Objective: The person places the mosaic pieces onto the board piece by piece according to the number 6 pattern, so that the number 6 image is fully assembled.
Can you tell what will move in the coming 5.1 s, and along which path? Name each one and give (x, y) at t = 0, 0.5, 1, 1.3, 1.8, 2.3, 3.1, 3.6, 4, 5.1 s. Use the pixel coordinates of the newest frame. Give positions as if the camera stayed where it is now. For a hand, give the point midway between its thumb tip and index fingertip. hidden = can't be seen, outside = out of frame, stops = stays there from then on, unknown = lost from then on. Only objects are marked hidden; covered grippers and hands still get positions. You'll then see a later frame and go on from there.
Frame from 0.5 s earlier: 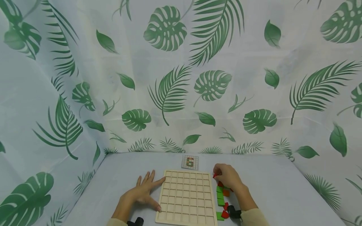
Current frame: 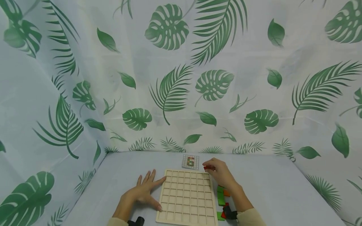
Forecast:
red quarter-circle mosaic piece: (206, 168) (196, 174) (185, 175) (183, 176) (181, 178) stops
right hand: (210, 168) (200, 175) (191, 175) (189, 176) (187, 177) (187, 178) (186, 180) (187, 181) (187, 180) (213, 169)

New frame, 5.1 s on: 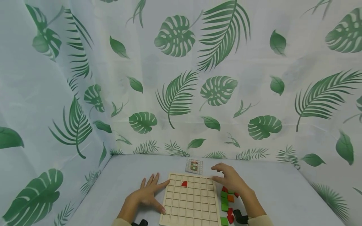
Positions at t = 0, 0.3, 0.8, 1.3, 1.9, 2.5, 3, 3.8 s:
orange square mosaic piece: hidden hidden hidden hidden hidden hidden (228, 172) (208, 170)
right hand: (217, 173) (224, 174) (231, 176) (236, 180) (238, 185) (236, 184) (229, 173) (212, 171)

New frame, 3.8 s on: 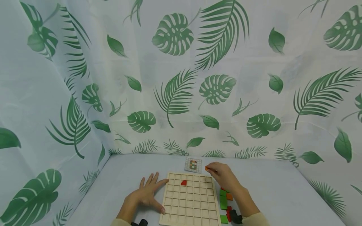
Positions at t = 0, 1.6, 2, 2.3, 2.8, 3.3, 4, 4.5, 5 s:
orange square mosaic piece: (208, 169) (190, 182) stops
right hand: (211, 170) (195, 183) (195, 184) (194, 184) (194, 184) (194, 184) (206, 172) (219, 174) (227, 181)

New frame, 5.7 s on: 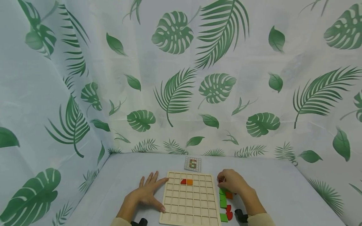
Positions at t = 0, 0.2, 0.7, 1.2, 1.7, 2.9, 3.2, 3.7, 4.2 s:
red quarter-circle mosaic piece: (220, 181) (220, 179) (218, 175) (206, 172) (197, 172) (196, 181) stops
right hand: (225, 183) (223, 182) (219, 177) (210, 173) (200, 174) (200, 184) (200, 184) (200, 184) (202, 179)

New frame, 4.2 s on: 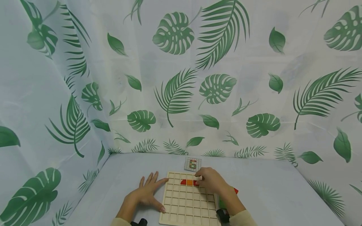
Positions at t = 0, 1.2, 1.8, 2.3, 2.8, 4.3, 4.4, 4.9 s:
green square mosaic piece: hidden (229, 188) (229, 188) (228, 188) (227, 186) (210, 175) (207, 175) (193, 174)
right hand: (202, 179) (226, 180) (233, 187) (233, 189) (232, 187) (213, 175) (211, 175) (197, 175)

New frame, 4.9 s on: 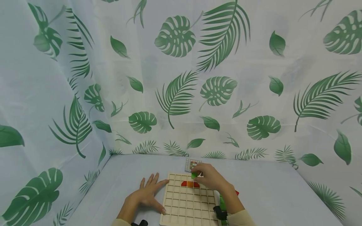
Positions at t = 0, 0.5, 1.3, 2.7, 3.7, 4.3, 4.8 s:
green square mosaic piece: (194, 176) (188, 180) (184, 189) stops
right hand: (198, 176) (192, 181) (189, 189) (189, 192) (197, 175) (215, 174) (226, 181)

